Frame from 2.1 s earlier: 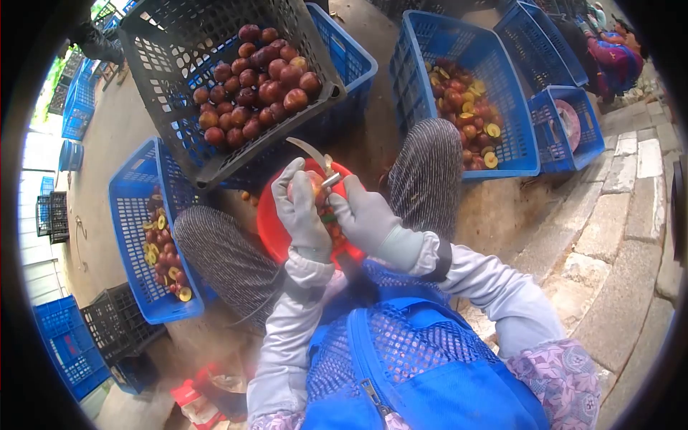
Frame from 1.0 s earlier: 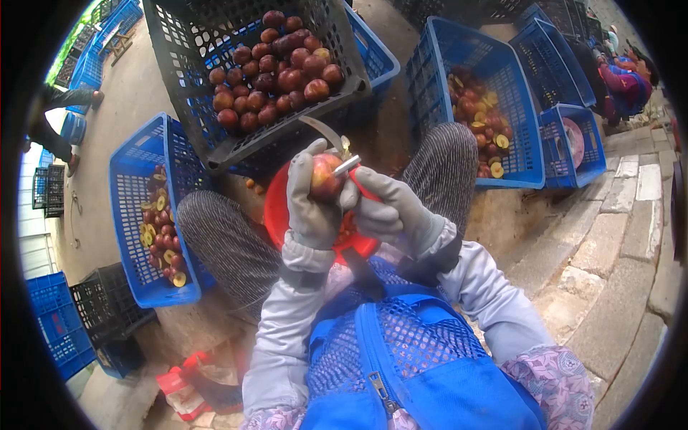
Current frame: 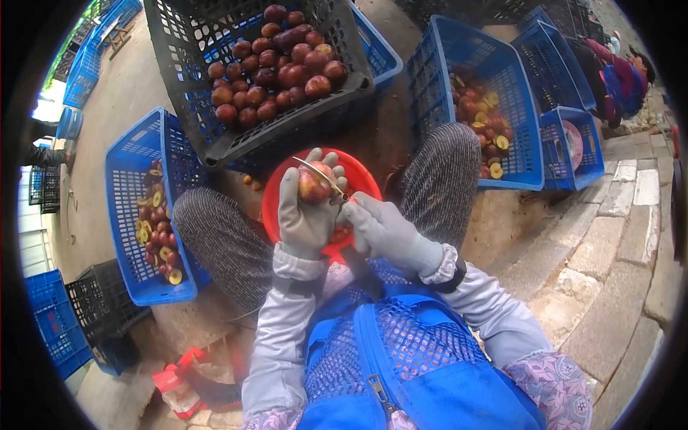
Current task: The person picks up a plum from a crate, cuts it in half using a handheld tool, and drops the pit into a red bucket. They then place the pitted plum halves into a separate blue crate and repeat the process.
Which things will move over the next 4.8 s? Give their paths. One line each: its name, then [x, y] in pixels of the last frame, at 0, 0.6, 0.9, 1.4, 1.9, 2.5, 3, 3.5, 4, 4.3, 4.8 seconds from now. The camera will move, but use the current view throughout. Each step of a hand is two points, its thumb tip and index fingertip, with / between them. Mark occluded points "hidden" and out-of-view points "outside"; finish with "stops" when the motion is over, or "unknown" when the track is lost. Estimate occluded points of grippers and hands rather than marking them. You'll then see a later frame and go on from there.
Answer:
red-handled curved pitting knife: [344, 198] [349, 208] [357, 201] [351, 197] [343, 200] [338, 208] [360, 205] [311, 72] [290, 91] stops
red-orange plum: [314, 183] [324, 192] [330, 191] [318, 189] [303, 191] [301, 200] [302, 204] [260, 173] [264, 176] [265, 177] [269, 180]
left hand: [285, 172]/[321, 154] [304, 181]/[332, 164] [342, 188]/[339, 171] [340, 192]/[327, 172] [317, 195]/[307, 167] [315, 213]/[293, 175] [316, 221]/[293, 177] [234, 155]/[264, 144] [268, 150]/[267, 148] [292, 164]/[290, 171] [285, 186]/[279, 185]
right hand: [348, 204]/[347, 224] [350, 215]/[351, 228] [360, 206]/[359, 221] [350, 202]/[357, 211] [342, 200]/[346, 213] [333, 208]/[334, 219] [352, 206]/[364, 213] [305, 67]/[322, 65] [256, 134]/[270, 141] [284, 147]/[291, 160] [268, 177]/[277, 182]

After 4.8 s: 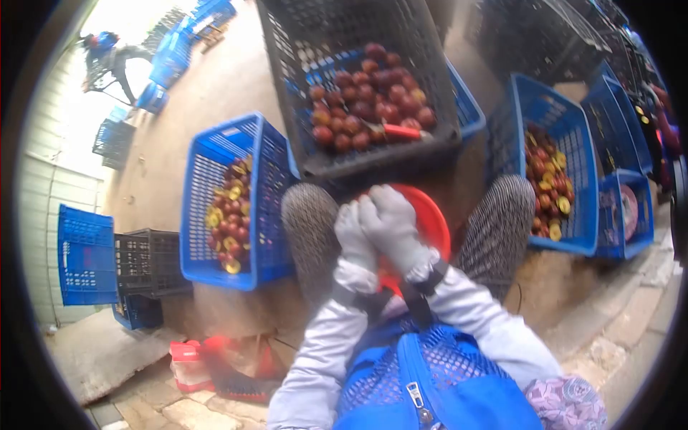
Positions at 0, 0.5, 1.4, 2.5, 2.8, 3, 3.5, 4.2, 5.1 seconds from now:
red-handled curved pitting knife: [387, 129] [387, 129] [387, 129] [465, 101] [447, 179] [442, 201] [434, 204] [426, 212] [431, 224]
red-orange plum: [363, 202] [309, 207] [216, 217] hidden hidden hidden hidden hidden hidden
dark red plum: hidden hidden hidden [385, 101] [411, 174] [416, 198] [411, 213] [411, 218] [399, 220]
left hand: [375, 211]/[371, 209] [395, 229]/[383, 214] [201, 193]/[203, 183] [375, 90]/[391, 92] [397, 159]/[418, 154] [394, 181]/[424, 177] [393, 194]/[415, 188] [403, 200]/[408, 192] [387, 212]/[409, 196]
right hand: [365, 200]/[371, 206] [361, 218]/[369, 218] [544, 145]/[548, 143] [476, 102]/[464, 118] [461, 183]/[448, 192] [447, 212]/[447, 211] [433, 218]/[442, 216] [431, 212]/[418, 233] [437, 231]/[442, 230]

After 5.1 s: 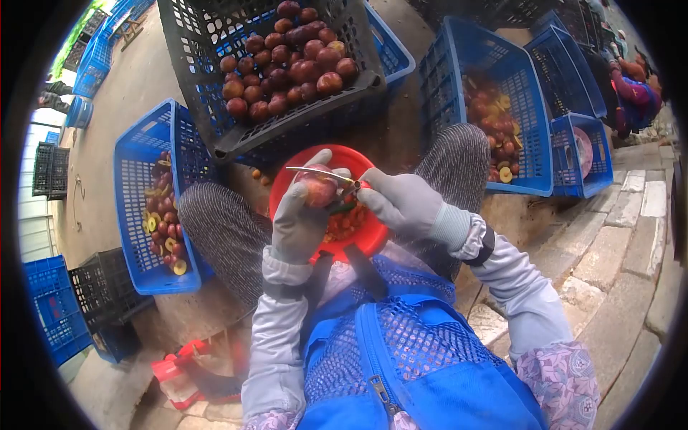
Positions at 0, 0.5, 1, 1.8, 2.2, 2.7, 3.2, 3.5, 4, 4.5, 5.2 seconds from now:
red-handled curved pitting knife: [357, 185] [359, 196] [355, 194] [353, 201] [346, 202] [354, 215] [356, 216] [381, 182] [286, 68] stops
dark red plum: [317, 187] [328, 194] [323, 189] [304, 190] [307, 192] [299, 193] [288, 189] [256, 169] [263, 168] [286, 187] [322, 217]
left hand: [298, 182]/[327, 157] [312, 188]/[338, 166] [331, 186]/[334, 165] [320, 192]/[308, 167] [322, 206]/[283, 161] [307, 203]/[289, 169] [303, 206]/[280, 167] [247, 167]/[247, 152] [254, 159]/[258, 150] [289, 173]/[289, 175] [313, 184]/[341, 193]
right hand: [364, 194]/[371, 191] [361, 209]/[369, 202] [356, 205]/[363, 198] [347, 206]/[356, 200] [338, 209]/[349, 207] [343, 220]/[356, 217] [340, 218]/[353, 216] [353, 179]/[367, 183] [255, 138]/[273, 141] [277, 164]/[291, 171] [348, 137]/[334, 164]

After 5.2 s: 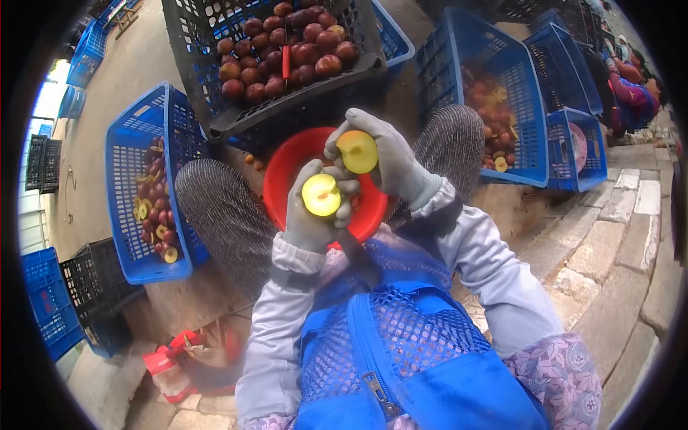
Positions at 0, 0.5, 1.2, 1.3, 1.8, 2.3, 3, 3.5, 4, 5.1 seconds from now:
red-handled curved pitting knife: [286, 52] [286, 52] [286, 52] [286, 52] [287, 69] outside [501, 10] [351, 70] [320, 111] [353, 111]
dark red plum: [321, 195] [321, 195] [143, 190] [122, 203] hidden hidden hidden hidden hidden hidden
red-yellow plum: hidden hidden hidden hidden hidden [300, 47] [292, 31] [309, 113] [320, 147] [300, 151]
left hand: [312, 161]/[341, 171] [299, 166]/[317, 159] [129, 186]/[128, 172] [108, 192]/[101, 185] [250, 27]/[257, 26] [309, 49]/[299, 45] [276, 12]/[302, 16] [273, 96]/[311, 88] [297, 133]/[317, 119] [272, 143]/[300, 125]
right hand: [351, 113]/[336, 140] [318, 215]/[315, 162] [471, 80]/[484, 72] [461, 60]/[471, 45] [274, 53]/[278, 49] outside [507, 23]/[490, 31] [385, 109]/[365, 109] [337, 152]/[354, 142] [368, 128]/[349, 139]

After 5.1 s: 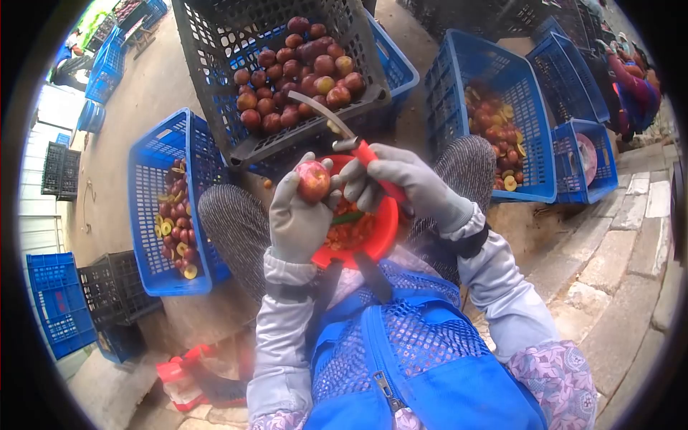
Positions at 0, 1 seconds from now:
red-handled curved pitting knife: [357, 145] [341, 175]
left hand: [287, 174]/[311, 158] [304, 179]/[321, 165]
right hand: [369, 161]/[353, 171] [354, 178]/[344, 210]

